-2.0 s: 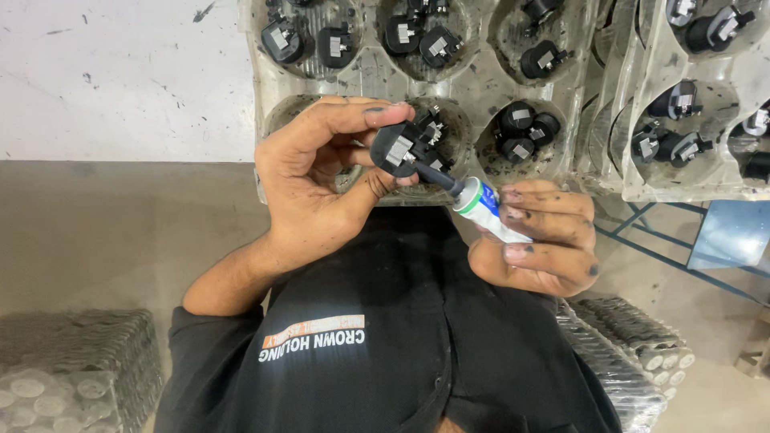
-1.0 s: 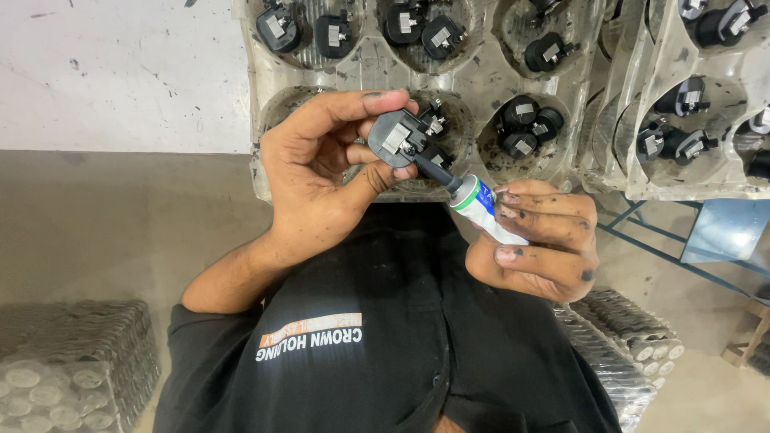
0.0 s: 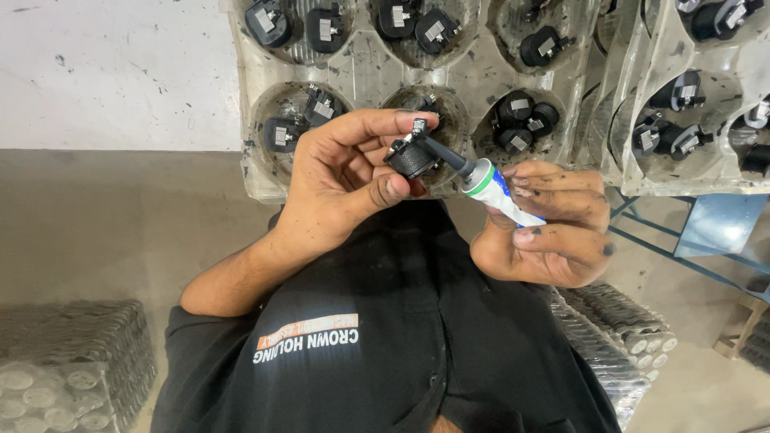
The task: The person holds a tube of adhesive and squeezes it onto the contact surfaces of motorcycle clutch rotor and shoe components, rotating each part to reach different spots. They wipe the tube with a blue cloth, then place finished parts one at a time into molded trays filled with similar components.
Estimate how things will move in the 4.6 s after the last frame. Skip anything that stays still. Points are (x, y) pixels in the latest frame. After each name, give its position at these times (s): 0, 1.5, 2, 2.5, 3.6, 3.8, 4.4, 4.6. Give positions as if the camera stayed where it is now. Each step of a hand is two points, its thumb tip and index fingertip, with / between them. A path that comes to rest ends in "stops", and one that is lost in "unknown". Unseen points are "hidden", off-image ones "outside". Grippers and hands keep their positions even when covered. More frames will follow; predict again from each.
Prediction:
white adhesive tube with black nozzle: (491, 189) (654, 202) (652, 205) (605, 188) (503, 190) (502, 189) (529, 193) (508, 184)
black round component with metal contacts: (411, 154) hidden (508, 30) stops
black round component with metal contacts: outside outside outside outside (418, 122) (415, 120) (429, 134) (431, 146)
right hand: (488, 193)/(531, 226) (661, 225)/(682, 252) (657, 221)/(675, 251) (595, 196)/(628, 228) (508, 195)/(549, 228) (508, 194)/(547, 226) (524, 189)/(575, 227) (508, 182)/(562, 219)

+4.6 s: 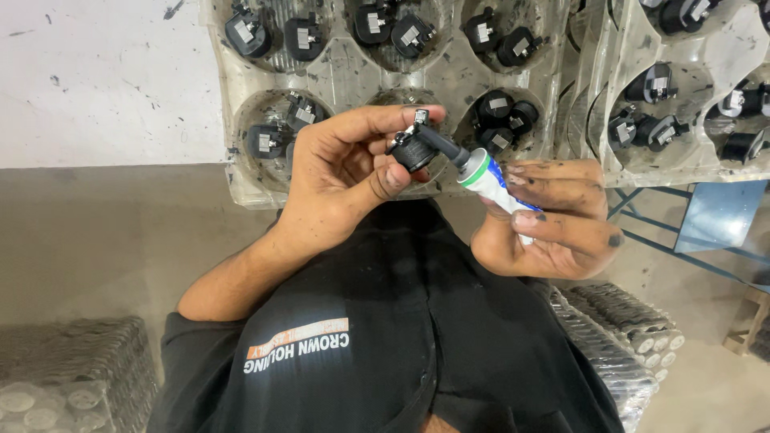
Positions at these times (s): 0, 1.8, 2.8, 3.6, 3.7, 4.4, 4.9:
white adhesive tube with black nozzle: (486, 179) (640, 247) (644, 187) (491, 212) (477, 219) (434, 247) (429, 251)
black round component with metal contacts: (494, 107) (494, 107) (457, 184) (398, 182) (385, 184) (360, 195) (352, 197)
left hand: (400, 170)/(411, 121) (494, 96)/(503, 66) (450, 203)/(437, 167) (397, 192)/(398, 154) (387, 193)/(386, 158) (366, 208)/(357, 169) (361, 210)/(349, 172)
right hand: (486, 178)/(540, 211) (640, 249)/(666, 279) (626, 195)/(703, 213) (484, 223)/(539, 237) (470, 230)/(526, 243) (426, 259)/(468, 278) (421, 276)/(453, 287)

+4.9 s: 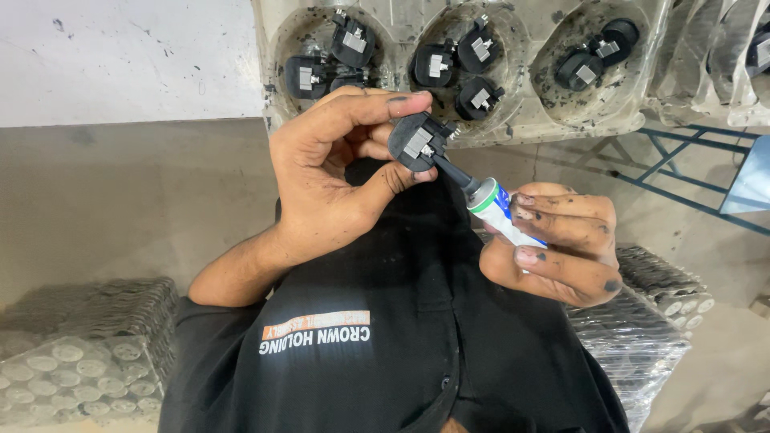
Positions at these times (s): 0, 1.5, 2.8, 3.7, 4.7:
white adhesive tube with black nozzle: (494, 208) (498, 193) outside (715, 207) (636, 187)
black round component with metal contacts: (416, 142) (418, 148) hidden (581, 33) (581, 33)
black round component with metal contacts: (580, 72) (580, 72) (580, 72) (554, 117) (575, 127)
left hand: (422, 160)/(413, 111) (399, 169)/(422, 127) (529, 51)/(557, 20) (576, 149)/(585, 70) (552, 145)/(591, 85)
right hand: (482, 237)/(527, 249) (487, 210)/(551, 229) outside (726, 216)/outside (618, 208)/(692, 223)

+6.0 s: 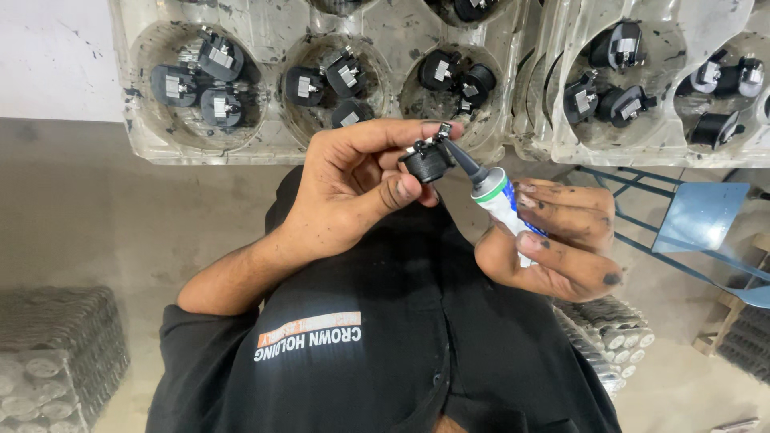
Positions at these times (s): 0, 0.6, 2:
white adhesive tube with black nozzle: (498, 198) (509, 193) (651, 211)
black round component with metal contacts: (427, 160) (426, 140) hidden
left hand: (411, 180)/(430, 135) (420, 161)/(431, 114) (480, 99)/(490, 87)
right hand: (500, 199)/(541, 234) (510, 210)/(560, 229) (650, 222)/(690, 239)

